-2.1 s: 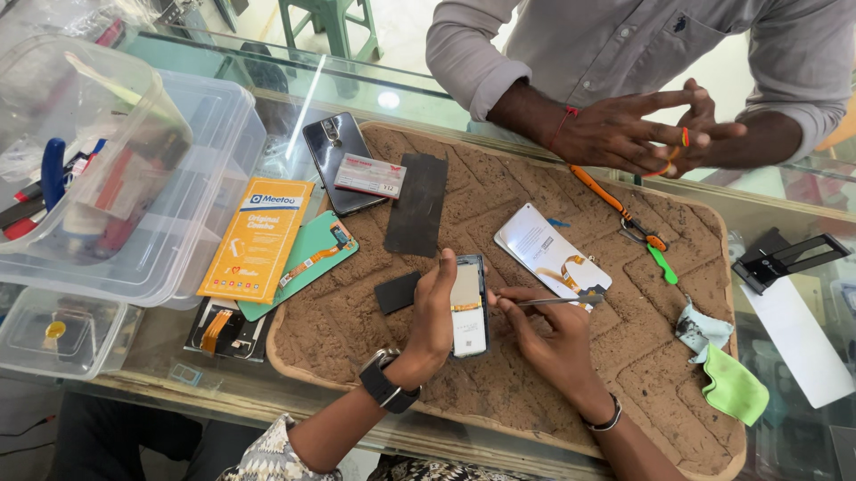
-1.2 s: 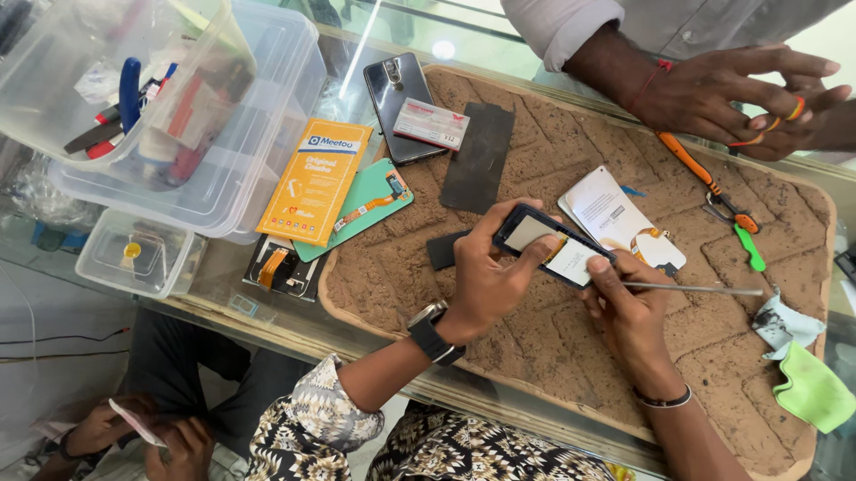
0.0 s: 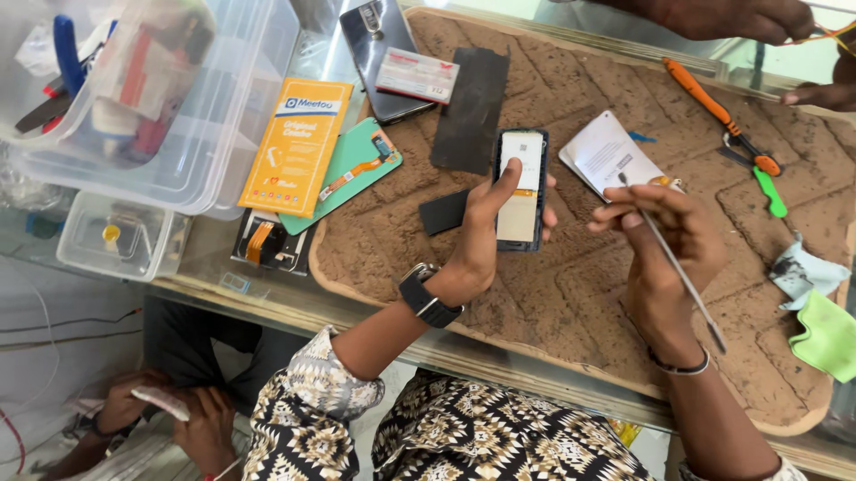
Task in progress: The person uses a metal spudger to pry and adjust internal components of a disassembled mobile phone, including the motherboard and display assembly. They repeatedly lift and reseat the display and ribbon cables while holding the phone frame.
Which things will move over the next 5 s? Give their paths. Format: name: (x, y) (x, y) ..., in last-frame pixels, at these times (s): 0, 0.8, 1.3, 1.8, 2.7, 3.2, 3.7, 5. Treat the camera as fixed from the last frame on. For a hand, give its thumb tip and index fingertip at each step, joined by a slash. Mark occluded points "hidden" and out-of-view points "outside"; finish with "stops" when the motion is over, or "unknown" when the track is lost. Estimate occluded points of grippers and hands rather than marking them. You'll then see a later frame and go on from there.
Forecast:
disassembled dark blue keypad phone: (520, 190) (515, 185) (527, 190) (533, 192) (549, 203) (548, 213) (537, 213) (550, 227)
long metal spudger: (673, 262) (660, 269) (645, 274) (626, 291) (667, 263) (667, 271) (656, 283) (654, 210)
left hand: (509, 160)/(550, 182) (492, 159)/(543, 180) (540, 177)/(543, 192) (547, 183)/(549, 197) (557, 188)/(566, 207) (557, 192)/(567, 216) (541, 186)/(547, 216) (558, 186)/(578, 225)
right hand: (631, 213)/(638, 187) (588, 235)/(581, 222) (578, 242)/(580, 230) (573, 240)/(572, 233) (588, 248)/(588, 237) (589, 257)/(581, 247) (577, 259)/(570, 252) (580, 243)/(576, 231)

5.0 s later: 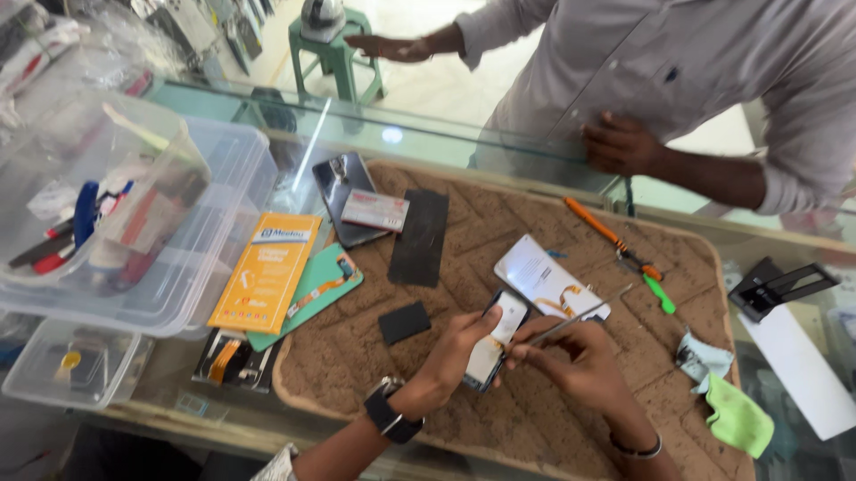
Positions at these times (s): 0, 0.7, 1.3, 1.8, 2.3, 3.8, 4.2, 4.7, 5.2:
disassembled dark blue keypad phone: (494, 339) (498, 322) (497, 321) (500, 320) (502, 322) (499, 328) (485, 320) (479, 311) (478, 304)
long metal spudger: (571, 321) (573, 298) (593, 366) (569, 376) (572, 378) (550, 367) (542, 390) (518, 405) (524, 396)
left hand: (495, 305)/(517, 336) (477, 287)/(514, 317) (479, 289)/(515, 316) (488, 295)/(514, 324) (493, 300)/(517, 327) (496, 305)/(512, 334) (483, 290)/(492, 327) (467, 290)/(496, 313) (470, 292)/(495, 295)
right hand: (520, 352)/(515, 342) (535, 335)/(531, 312) (528, 329)/(533, 316) (518, 327)/(527, 315) (524, 323)/(533, 316) (521, 323)/(530, 309) (506, 352)/(508, 341) (486, 364)/(481, 349) (485, 354)/(485, 337)

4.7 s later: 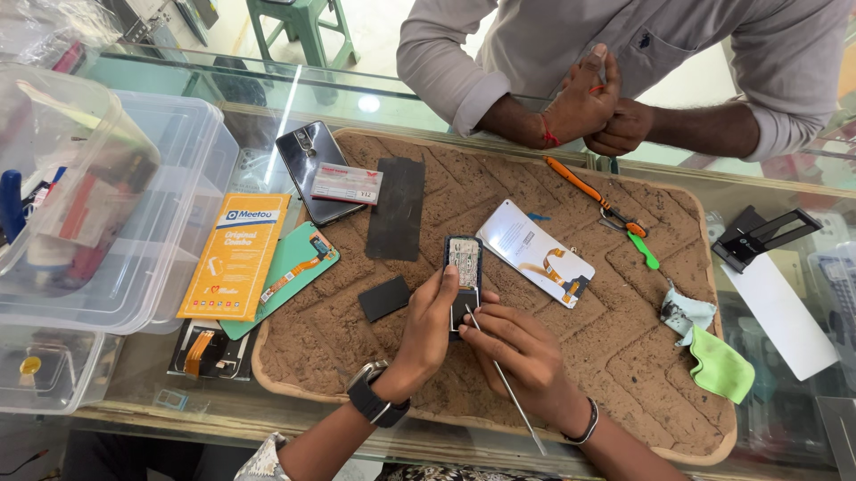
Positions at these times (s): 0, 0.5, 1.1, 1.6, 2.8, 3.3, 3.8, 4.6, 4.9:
disassembled dark blue keypad phone: (463, 287) (462, 280) (467, 272) (492, 255) (490, 260) (483, 262) (482, 263) (479, 270) (473, 270)
long metal spudger: (506, 381) (511, 371) (554, 338) (572, 329) (592, 330) (577, 323) (578, 325) (569, 335) (575, 335)
left hand: (449, 266)/(481, 288) (452, 269)/(479, 270) (450, 262)/(491, 256) (485, 281)/(472, 240) (485, 292)/(471, 256) (476, 278)/(482, 268) (478, 281)/(487, 276) (485, 297)/(482, 276) (480, 288)/(480, 272)
right hand: (472, 341)/(466, 327) (470, 331)/(470, 314) (507, 302)/(497, 291) (517, 295)/(514, 276) (530, 292)/(514, 281) (522, 296)/(515, 278) (524, 290)/(519, 276) (519, 299)/(518, 288) (551, 286)/(531, 276)

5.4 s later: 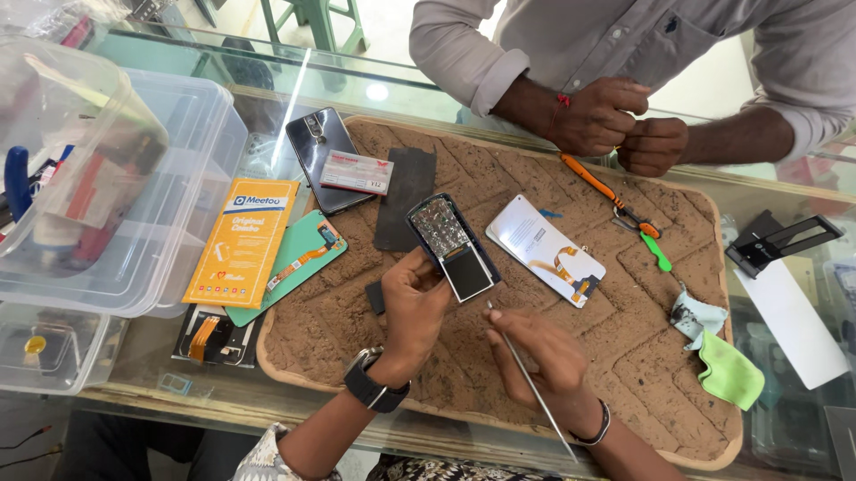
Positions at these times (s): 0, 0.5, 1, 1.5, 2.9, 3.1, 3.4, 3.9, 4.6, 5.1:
disassembled dark blue keypad phone: (452, 247) (450, 253) (457, 261) (460, 269) (463, 284) (464, 284) (465, 286) (467, 288) (460, 278) (458, 280)
long metal spudger: (531, 381) (510, 391) (520, 384) (527, 384) (548, 379) (546, 384) (551, 383) (558, 382) (580, 362) (568, 374)
left hand: (464, 268)/(462, 252) (466, 273)/(452, 257) (478, 278)/(471, 277) (482, 285)/(477, 280) (479, 294)/(477, 286) (483, 292)/(481, 282) (483, 297)/(480, 286) (482, 301)/(481, 291) (481, 288)/(478, 280) (477, 288)/(476, 278)
right hand: (489, 333)/(494, 317) (486, 334)/(488, 317) (487, 324)/(494, 306) (494, 318)/(503, 306) (510, 305)/(520, 307) (508, 310)/(518, 312) (511, 308)/(523, 312) (516, 309)/(526, 310) (514, 306)/(524, 303) (510, 312)/(519, 310)

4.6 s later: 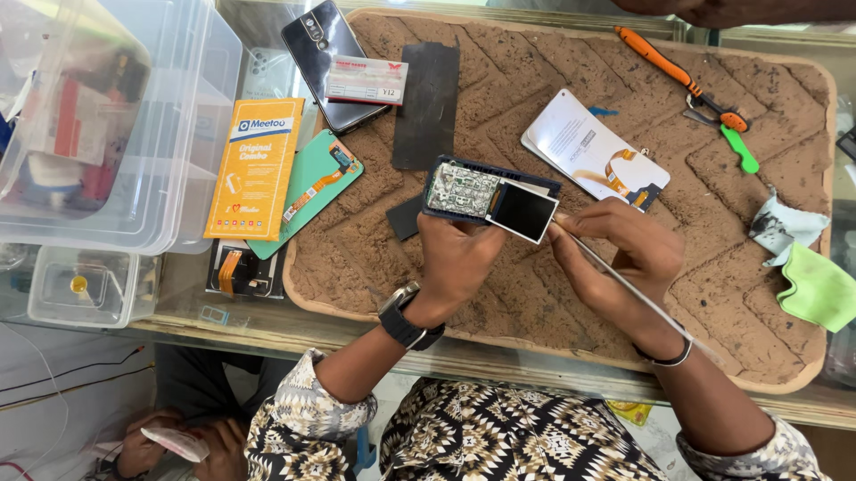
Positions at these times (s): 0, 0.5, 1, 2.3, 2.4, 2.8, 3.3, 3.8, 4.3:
disassembled dark blue keypad phone: (491, 198) (489, 200) (490, 208) (489, 203) (489, 205) (494, 217) (497, 218) (502, 209) (493, 174)
long metal spudger: (634, 291) (619, 305) (604, 314) (636, 291) (645, 283) (635, 293) (673, 273) (682, 235) (667, 256)
left hand: (516, 209)/(513, 199) (511, 208)/(510, 196) (515, 212)/(517, 189) (514, 211)/(517, 200) (517, 218)/(513, 190) (528, 224)/(519, 188) (531, 226)/(523, 185) (529, 224)/(527, 201) (513, 201)/(501, 177)
right hand: (556, 228)/(569, 225) (551, 236)/(561, 233) (547, 236)/(560, 232) (564, 226)/(576, 225) (565, 226)/(576, 224) (563, 225)/(576, 221) (573, 231)/(578, 221) (581, 221)/(583, 220) (570, 227)/(578, 214)

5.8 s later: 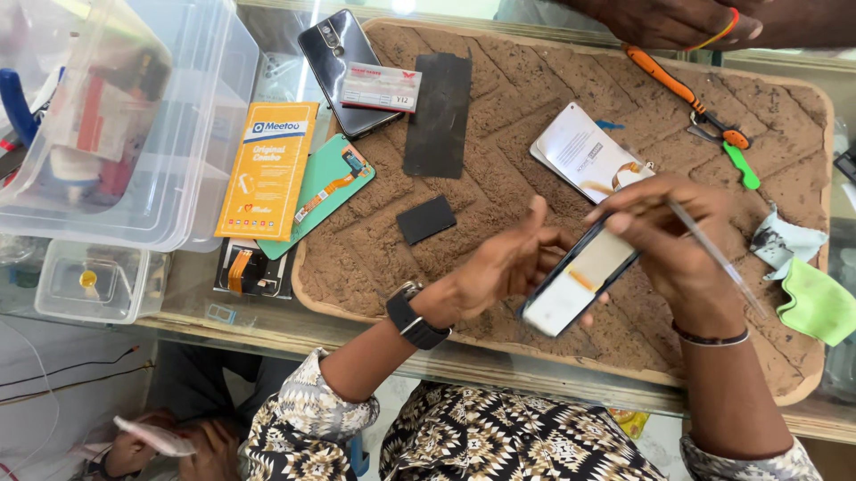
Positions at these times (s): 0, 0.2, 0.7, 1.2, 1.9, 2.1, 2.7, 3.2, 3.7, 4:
disassembled dark blue keypad phone: (583, 275) (553, 286) (519, 242) (521, 242) (516, 241) (518, 240) (507, 230) (510, 232) (507, 229) (499, 222)
long metal spudger: (716, 257) (685, 247) (657, 265) (652, 269) (617, 287) (623, 285) (632, 278) (635, 273) (612, 289) (598, 301)
left hand: (531, 203)/(595, 259) (552, 220)/(602, 266) (495, 186)/(555, 202) (503, 192)/(562, 203) (496, 189)/(554, 199) (500, 191)/(555, 199) (477, 180)/(540, 183) (486, 184)/(545, 189) (475, 179)/(540, 182) (465, 167)/(534, 180)
right hand: (616, 224)/(614, 210) (628, 196)/(602, 191) (583, 233)/(587, 215) (583, 231)/(587, 214) (569, 238)/(566, 225) (570, 236)/(574, 220) (553, 253)/(555, 238) (556, 245)/(559, 227) (544, 246)/(547, 230) (544, 250)/(537, 237)

